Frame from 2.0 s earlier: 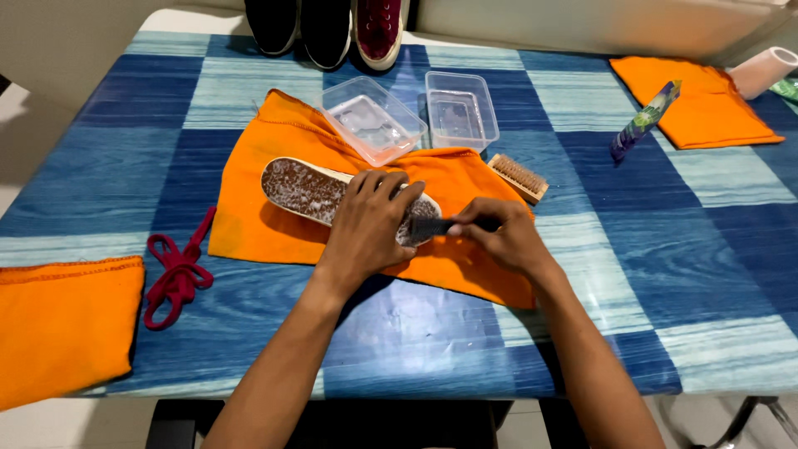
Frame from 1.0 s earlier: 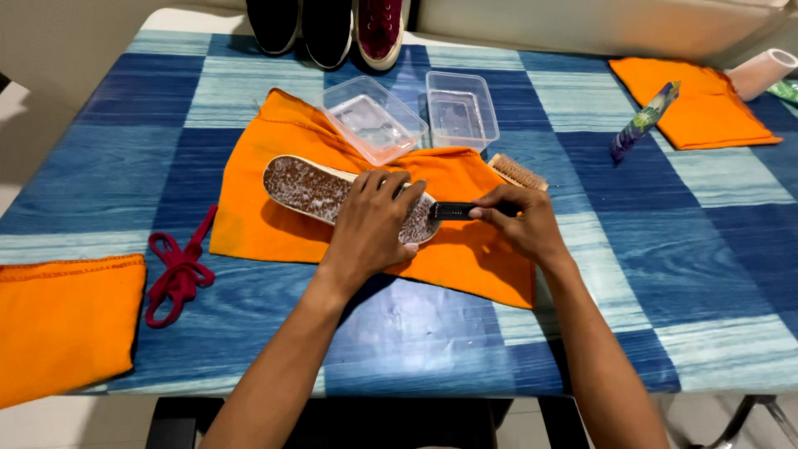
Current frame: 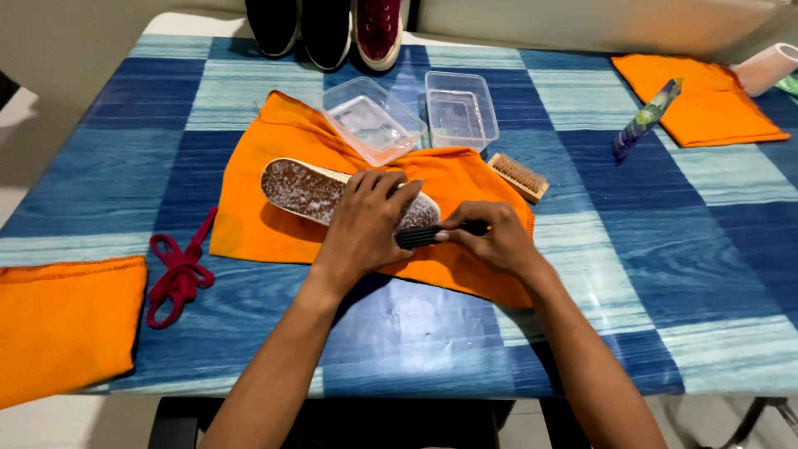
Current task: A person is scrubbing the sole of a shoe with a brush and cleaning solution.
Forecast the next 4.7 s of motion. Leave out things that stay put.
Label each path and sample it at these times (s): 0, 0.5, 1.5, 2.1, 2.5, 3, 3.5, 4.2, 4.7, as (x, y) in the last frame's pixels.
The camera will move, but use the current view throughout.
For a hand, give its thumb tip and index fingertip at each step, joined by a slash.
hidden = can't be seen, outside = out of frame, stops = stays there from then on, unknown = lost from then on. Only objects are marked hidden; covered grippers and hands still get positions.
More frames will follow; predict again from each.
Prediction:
sneaker with brown soapy sole: (349, 202) (355, 202) (405, 203) (434, 199) (443, 200) stops
black scrubbing brush: (438, 233) (455, 216) (476, 195) (462, 215) (469, 219) (484, 211) (481, 199) (470, 217) (476, 209)
left hand: (407, 253)/(419, 185) (349, 243)/(349, 178) (380, 236)/(379, 173) (391, 223)/(385, 167) (397, 230)/(395, 173) (397, 229)/(392, 175) stops
right hand: (438, 235)/(442, 226) (452, 210)/(453, 205) (480, 191)/(481, 182) (456, 215)/(457, 203) (472, 220)/(471, 205) (489, 211)/(487, 199) (483, 200)/(486, 189) (478, 216)/(475, 209) (479, 208)/(481, 202)

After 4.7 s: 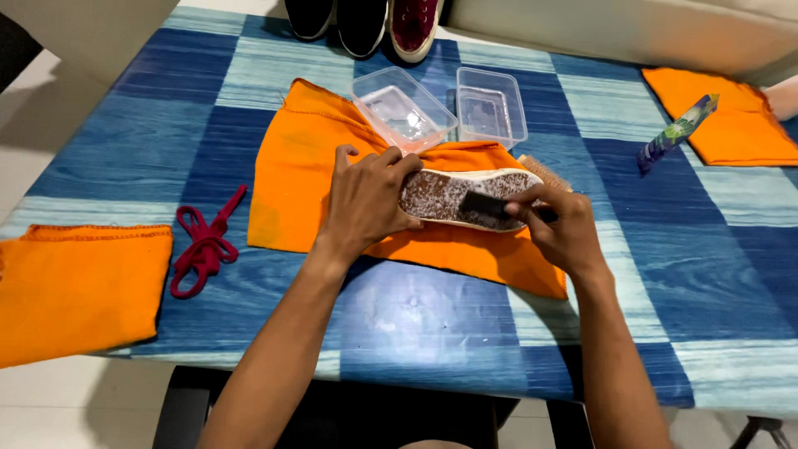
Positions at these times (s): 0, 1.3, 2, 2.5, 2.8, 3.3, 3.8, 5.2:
black scrubbing brush: (503, 208) (458, 223) (460, 210) (466, 213) (468, 197) (459, 198) (449, 204) (437, 210)
left hand: (425, 223)/(417, 169) (418, 216)/(417, 169) (420, 222)/(421, 165) (421, 223)/(417, 169) (424, 224)/(420, 168) (410, 227)/(419, 168) (405, 224)/(420, 168) (406, 220)/(419, 170)
right hand: (505, 208)/(508, 201) (460, 236)/(456, 206) (449, 220)/(453, 200) (457, 226)/(460, 207) (461, 211)/(463, 188) (449, 212)/(453, 188) (442, 217)/(442, 196) (435, 217)/(428, 198)

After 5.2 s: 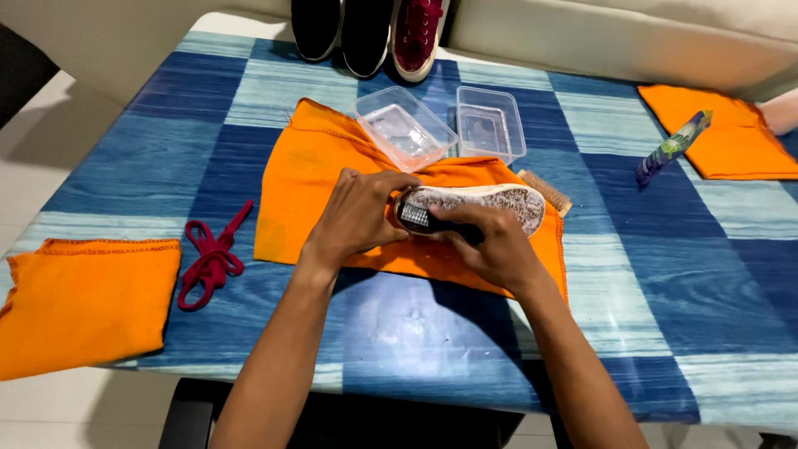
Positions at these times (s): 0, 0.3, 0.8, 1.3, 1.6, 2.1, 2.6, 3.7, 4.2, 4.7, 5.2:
black scrubbing brush: (439, 224) (458, 210) (447, 211) (435, 216) (453, 220) (452, 216) (463, 210) (433, 232) (433, 233) (450, 235) (468, 240)
right hand: (436, 232)/(430, 213) (456, 224)/(452, 199) (444, 223)/(439, 197) (430, 224)/(427, 204) (456, 230)/(448, 210) (454, 228)/(447, 207) (464, 221)/(457, 195) (429, 241)/(426, 220) (431, 242)/(424, 223) (449, 248)/(441, 230) (464, 252)/(456, 232)

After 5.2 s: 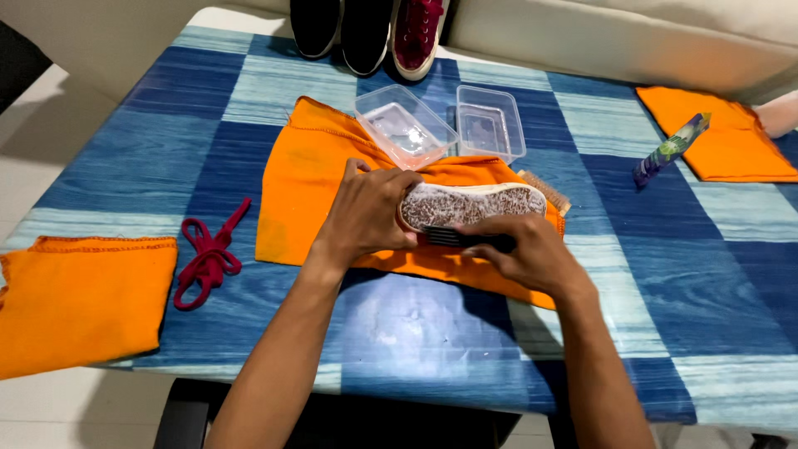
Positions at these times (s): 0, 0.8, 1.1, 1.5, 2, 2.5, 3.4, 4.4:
sneaker with brown soapy sole: (471, 208) (471, 209) (471, 210) (472, 209) (473, 209) (472, 211) (473, 211) (440, 207)
black scrubbing brush: (469, 239) (458, 234) (487, 214) (484, 218) (449, 227) (430, 227) (455, 226) (508, 199)
left hand: (415, 239)/(419, 182) (417, 240)/(417, 191) (418, 238)/(417, 189) (416, 237)/(420, 186) (414, 239)/(422, 183) (406, 235)/(421, 188) (427, 233)/(445, 184) (409, 232)/(415, 179)
right hand: (465, 252)/(457, 231) (455, 241)/(447, 222) (481, 227)/(479, 201) (478, 229)/(474, 206) (440, 238)/(437, 214) (427, 233)/(417, 218) (440, 226)/(435, 206) (502, 206)/(511, 181)

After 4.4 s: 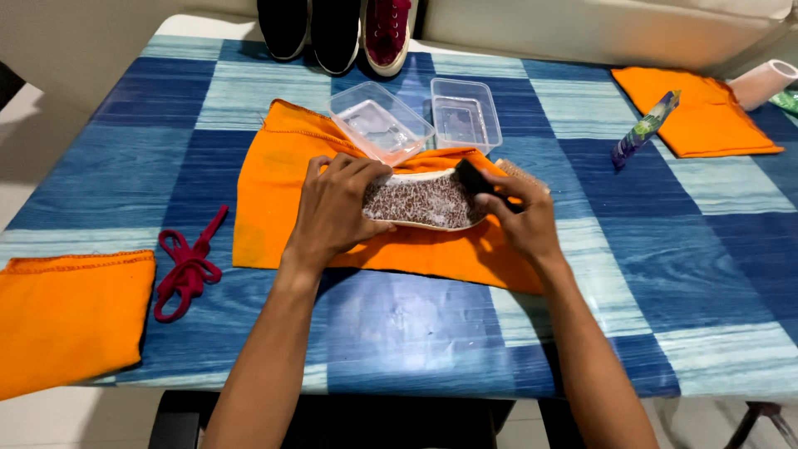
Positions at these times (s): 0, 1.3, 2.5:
black scrubbing brush: (485, 188) (434, 197) (387, 208)
left hand: (388, 228)/(390, 174) (391, 231)/(390, 176) (365, 225)/(363, 155)
right hand: (480, 196)/(487, 170) (426, 207)/(433, 181) (393, 215)/(382, 193)

